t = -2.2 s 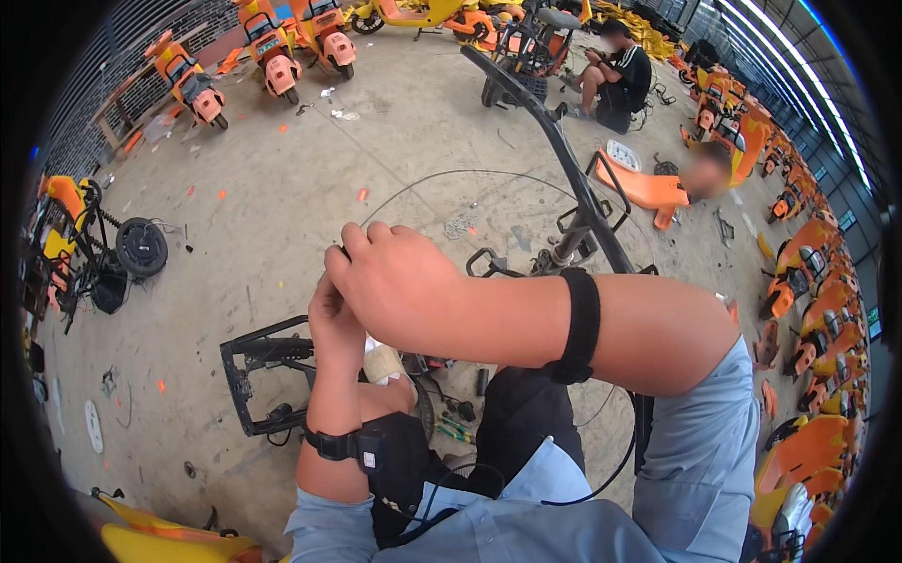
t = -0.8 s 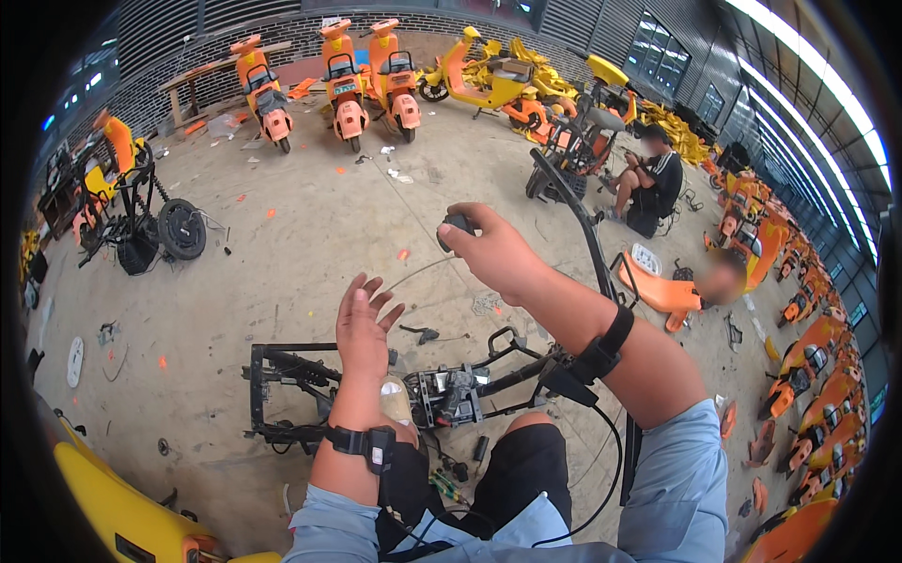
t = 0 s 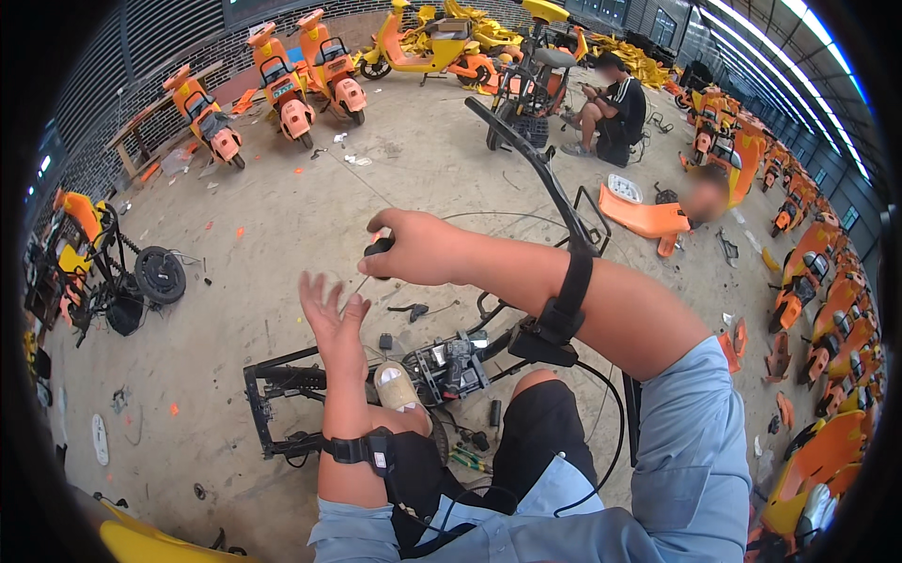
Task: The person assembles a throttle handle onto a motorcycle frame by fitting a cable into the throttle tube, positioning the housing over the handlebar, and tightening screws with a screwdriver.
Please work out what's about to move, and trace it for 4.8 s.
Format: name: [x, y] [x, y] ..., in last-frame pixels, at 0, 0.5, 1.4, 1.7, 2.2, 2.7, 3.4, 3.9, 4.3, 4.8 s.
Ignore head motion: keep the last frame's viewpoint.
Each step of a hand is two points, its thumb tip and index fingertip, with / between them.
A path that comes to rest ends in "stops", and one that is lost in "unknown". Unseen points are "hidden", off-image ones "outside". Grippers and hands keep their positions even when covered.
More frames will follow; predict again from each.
round black plastic throttle housing: [379, 253] [373, 273] [351, 288] [353, 291] [351, 277] [348, 284] [350, 299] [346, 296] [340, 290] [323, 306]
left hand: [346, 295]/[324, 276] [395, 313]/[329, 263] [374, 307]/[331, 277] [384, 311]/[332, 278] [369, 306]/[331, 284] [358, 311]/[334, 291] [334, 334]/[328, 298] [324, 314]/[359, 295] [313, 312]/[349, 294] [287, 330]/[324, 307]
right hand: [368, 266]/[379, 228] [377, 296]/[375, 253] [348, 307]/[372, 264] [347, 313]/[361, 267] [349, 299]/[359, 260] [344, 308]/[354, 269] [331, 318]/[385, 303] [358, 331]/[323, 156] unknown

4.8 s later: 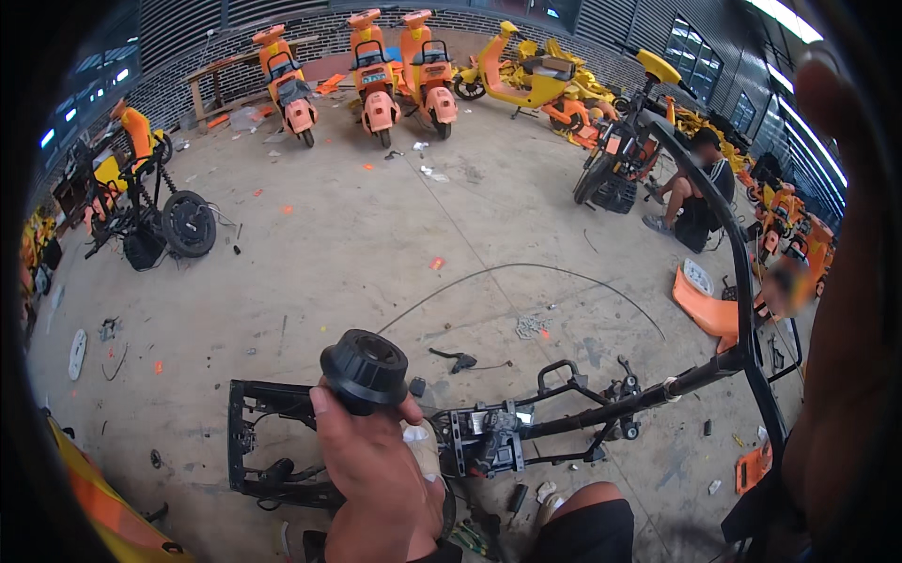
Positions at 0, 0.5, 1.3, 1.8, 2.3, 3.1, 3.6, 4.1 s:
round black plastic throttle housing: [365, 372] [370, 373] [398, 353] [465, 362] [503, 377] [508, 412] [458, 430] [426, 483]
left hand: [294, 393]/[366, 372] [301, 391]/[370, 374] [354, 375]/[399, 356] [402, 399]/[432, 374] [469, 389]/[504, 384] [471, 430]/[518, 400] [395, 446]/[464, 449] [373, 495]/[441, 489]

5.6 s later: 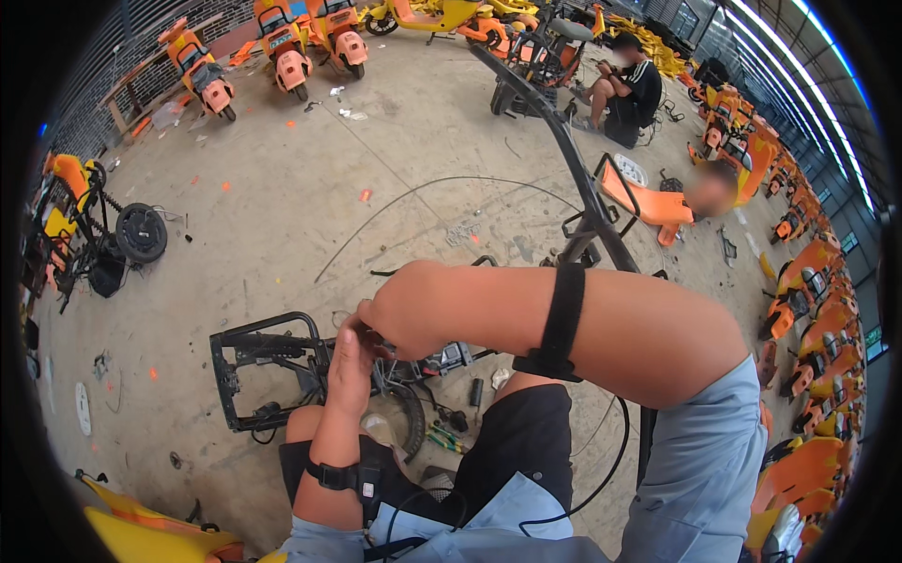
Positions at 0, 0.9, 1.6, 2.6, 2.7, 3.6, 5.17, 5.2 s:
round black plastic throttle housing: [372, 338] [368, 336] [382, 336] [384, 336] [383, 335] [388, 348] [385, 333] [383, 334]
left hand: [345, 330]/[371, 310] [357, 318]/[389, 312] [363, 336]/[390, 327] [361, 327]/[390, 318] [360, 329]/[391, 322] [366, 335]/[393, 338] [375, 349]/[372, 321] [373, 349]/[372, 322]
right hand: [404, 350]/[387, 319] [383, 343]/[387, 305] [400, 360]/[399, 316] [410, 353]/[404, 314] [410, 355]/[403, 314] [415, 366]/[412, 323] [414, 350]/[409, 313] [410, 350]/[405, 311]

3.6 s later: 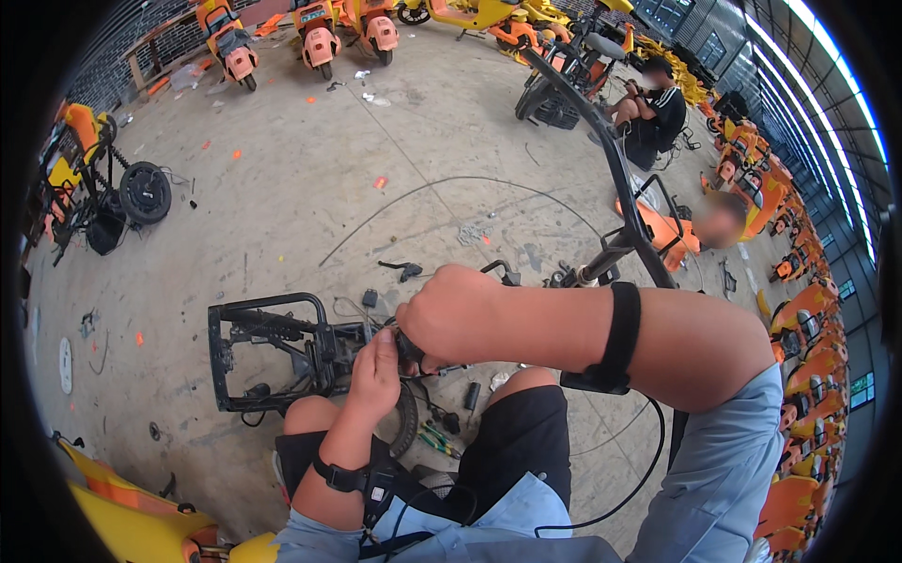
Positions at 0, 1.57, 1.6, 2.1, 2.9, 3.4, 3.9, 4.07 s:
round black plastic throttle housing: [407, 346] [409, 331] [408, 332] [394, 321] [395, 332] [391, 336] stops
left hand: [385, 330]/[409, 335] [397, 347]/[393, 317] [395, 347]/[393, 317] [393, 337]/[373, 306] [377, 339]/[391, 317] [379, 344]/[392, 322] stops
right hand: [436, 368]/[437, 322] [441, 353]/[439, 312] [438, 352]/[435, 310] [416, 347]/[409, 303] [418, 356]/[412, 314] [421, 359]/[410, 320] stops

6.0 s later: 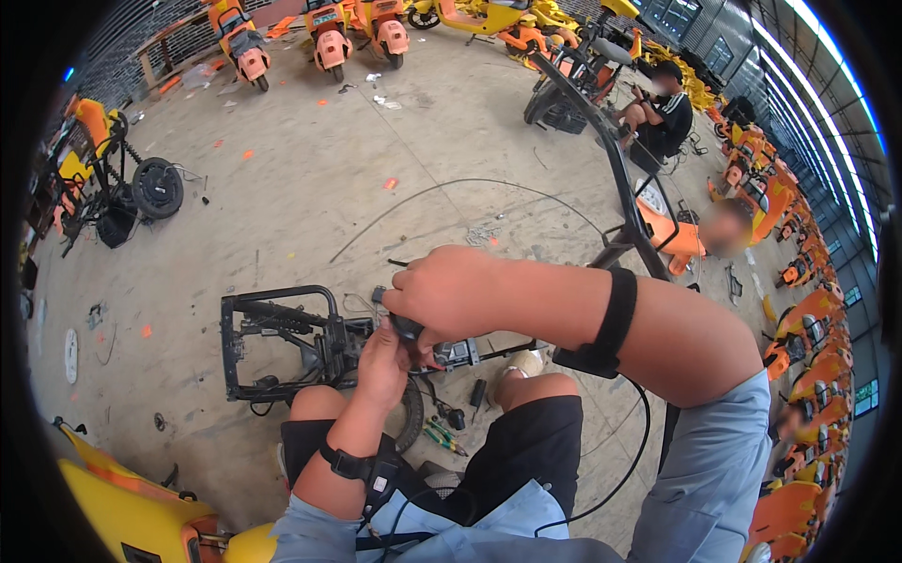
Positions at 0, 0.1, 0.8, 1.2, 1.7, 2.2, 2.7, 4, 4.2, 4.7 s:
round black plastic throttle housing: [406, 327] [403, 325] [400, 323] [401, 321] [401, 315] [403, 322] [403, 319] [399, 323] [402, 321] [397, 306]
left hand: [383, 321]/[415, 324] [385, 323]/[410, 321] [388, 328]/[404, 309] [391, 321]/[406, 308] [395, 326]/[411, 308] [411, 325]/[411, 317] [401, 323]/[413, 324] [381, 314]/[407, 355] [375, 309]/[417, 334] [390, 325]/[403, 308]
right hand: [433, 346]/[417, 306] [431, 344]/[414, 303] [422, 343]/[419, 299] [424, 343]/[420, 301] [429, 337]/[422, 298] [422, 329]/[420, 303] [421, 331]/[421, 302] [427, 338]/[412, 307] [427, 333]/[418, 300] [411, 332]/[426, 295]

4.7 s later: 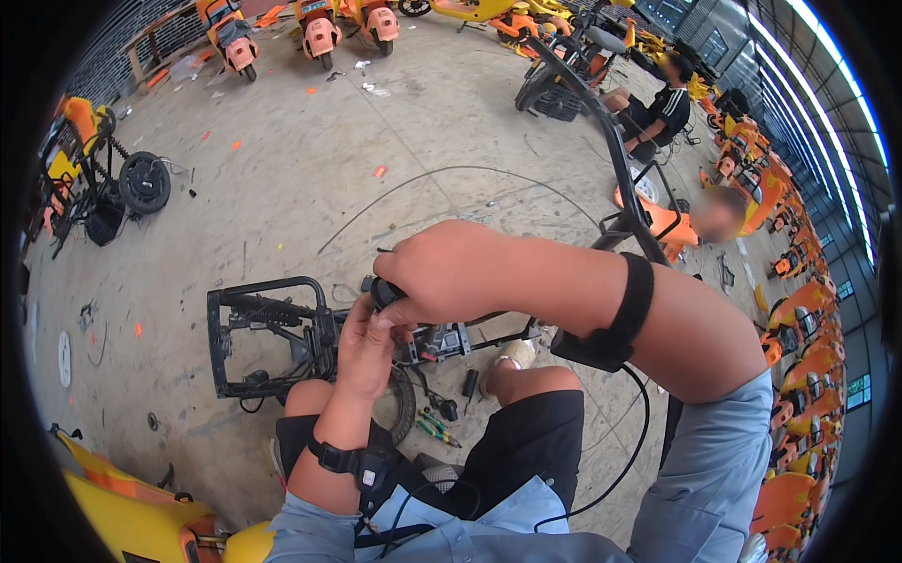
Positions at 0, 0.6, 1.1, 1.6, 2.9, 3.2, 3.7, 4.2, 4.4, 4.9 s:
round black plastic throttle housing: [385, 294] [392, 308] [390, 300] [388, 309] [389, 310] [389, 305] [379, 303] [380, 304] [378, 304] [378, 321]
left hand: [377, 314]/[391, 295] [359, 320]/[400, 309] [375, 315]/[371, 295] [384, 316]/[378, 298] [384, 316]/[380, 309] [387, 313]/[379, 295] [363, 310]/[393, 296] [358, 305]/[394, 316] [357, 303]/[388, 329] [364, 307]/[395, 334]
right hand: [400, 322]/[415, 282] [418, 338]/[396, 293] [411, 329]/[408, 285] [414, 327]/[408, 292] [418, 329]/[406, 295] [418, 320]/[405, 287] [407, 326]/[408, 284] [407, 327]/[409, 287] [405, 324]/[408, 288] [403, 342]/[411, 304]

